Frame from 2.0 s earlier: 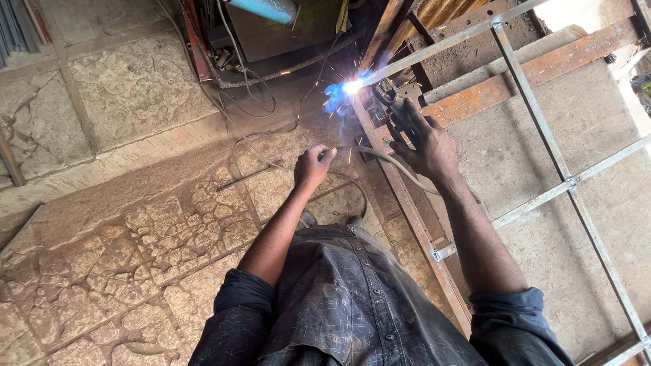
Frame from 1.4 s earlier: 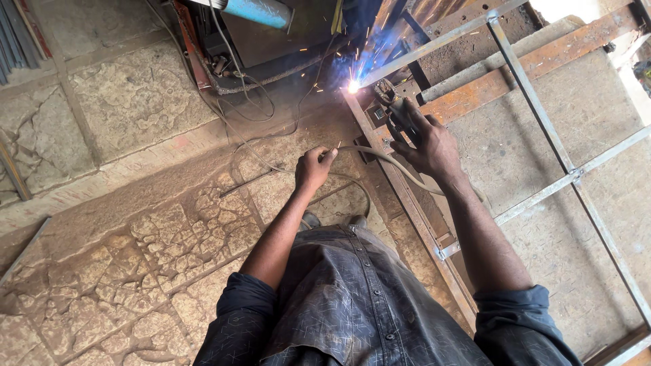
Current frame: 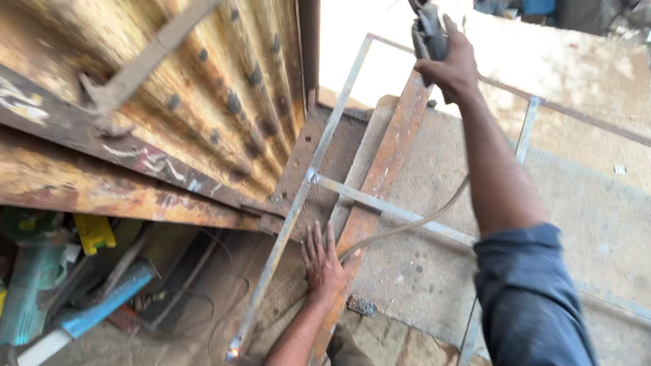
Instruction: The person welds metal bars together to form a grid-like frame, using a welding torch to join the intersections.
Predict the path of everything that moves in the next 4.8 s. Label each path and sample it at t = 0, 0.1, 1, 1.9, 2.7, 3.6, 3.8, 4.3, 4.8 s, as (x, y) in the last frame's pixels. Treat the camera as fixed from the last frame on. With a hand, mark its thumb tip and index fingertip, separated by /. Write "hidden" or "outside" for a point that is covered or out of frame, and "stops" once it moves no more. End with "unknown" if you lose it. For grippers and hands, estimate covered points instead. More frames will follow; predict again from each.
welding electrode holder: (430, 33) (419, 44) (403, 51) (397, 52) (398, 55) (399, 55) (400, 56) stops
welding cable: (407, 229) (403, 232) (398, 226) (394, 227) stops
right hand: (421, 66)/(451, 15) (406, 70)/(431, 25) (391, 66)/(413, 40) (385, 73)/(410, 38) (387, 76)/(411, 41) (390, 76)/(413, 42) (390, 76)/(412, 43) stops

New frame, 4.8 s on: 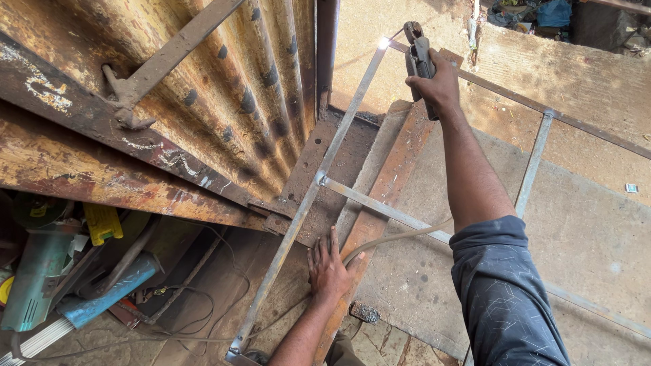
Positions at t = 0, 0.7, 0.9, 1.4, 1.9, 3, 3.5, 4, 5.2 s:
welding electrode holder: (420, 63) (423, 63) (422, 64) (424, 64) (424, 65) (494, 171) outside outside outside
welding cable: (399, 236) (398, 237) (398, 237) (397, 238) (397, 238) (383, 236) (388, 347) outside outside
left hand: (362, 255)/(329, 227) (361, 254)/(329, 227) (361, 255)/(329, 227) (359, 254)/(328, 226) (361, 255)/(329, 227) (314, 266)/(288, 244) (273, 298)/(267, 282) outside outside
right hand: (409, 83)/(434, 50) (410, 83)/(437, 52) (410, 83)/(437, 53) (412, 83)/(439, 51) (411, 86)/(438, 54) (507, 173)/(493, 153) outside outside outside

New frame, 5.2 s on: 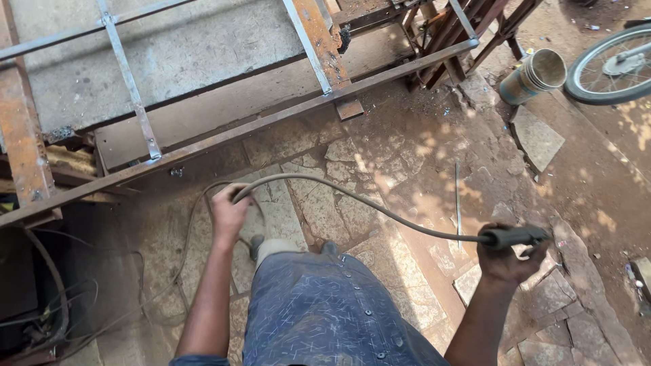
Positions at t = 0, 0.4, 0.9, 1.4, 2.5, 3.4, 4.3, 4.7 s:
welding electrode holder: (514, 237) (630, 264) outside outside outside hidden hidden hidden
welding cable: (356, 196) (460, 183) (515, 179) outside outside (227, 213) stops
left hand: (251, 192)/(251, 186) (381, 172)/(377, 176) (431, 167)/(428, 162) (377, 115)/(366, 125) (457, 189)/(456, 202) (476, 217)/(470, 224) (478, 262)/(479, 258) (439, 321)/(436, 315)
right hand: (552, 242)/(528, 228) (650, 287)/(622, 259) outside outside outside outside (323, 240)/(298, 257) (292, 280)/(273, 291)

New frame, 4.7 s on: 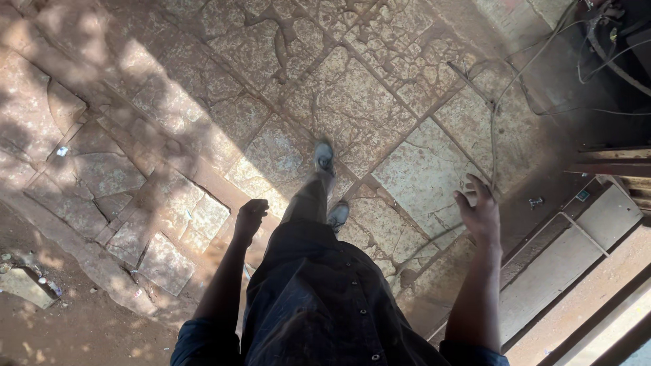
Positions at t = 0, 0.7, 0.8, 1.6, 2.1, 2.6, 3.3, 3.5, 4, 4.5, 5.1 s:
left hand: (267, 203)/(269, 203) (317, 174)/(321, 173) (317, 168)/(322, 169) (325, 112)/(319, 112) (305, 72)/(302, 75) outside/(377, 8) outside outside outside outside outside
right hand: (455, 194)/(467, 175) (369, 202)/(370, 202) (372, 194)/(375, 197) (420, 117)/(424, 109) (445, 79)/(448, 76) (466, 70)/(467, 73) outside outside outside outside outside

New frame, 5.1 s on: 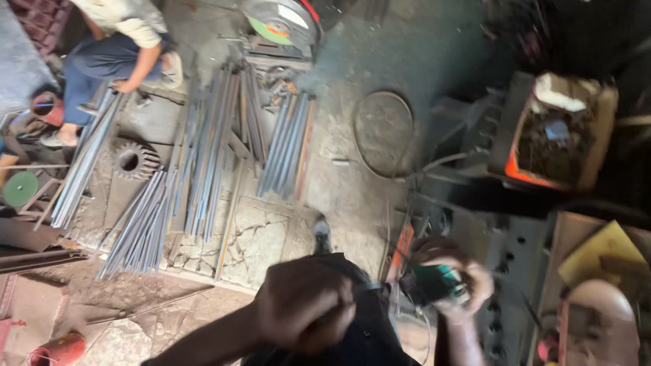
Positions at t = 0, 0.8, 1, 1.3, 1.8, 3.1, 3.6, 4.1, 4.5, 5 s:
green tape measure: (437, 283) (392, 234) (399, 234) (398, 241) hidden hidden (322, 78) hidden hidden hidden
dark sunglasses: hidden (345, 209) (352, 203) (355, 193) (378, 266) hidden hidden hidden hidden hidden
left hand: (347, 307)/(341, 306) (316, 179)/(312, 197) (332, 159)/(332, 183) (346, 142)/(347, 163) (272, 234)/(273, 228) (301, 173)/(302, 166) (269, 83)/(260, 51) (193, 133)/(186, 119) (204, 191)/(203, 188) (230, 236)/(229, 227)
right hand: (438, 297)/(449, 261) (369, 232)/(409, 193) (375, 225)/(402, 198) (373, 236)/(406, 197) (381, 295)/(367, 270) (338, 237)/(330, 224) (306, 95)/(299, 73) (283, 135)/(277, 125) (270, 185)/(263, 182) (324, 236)/(315, 234)

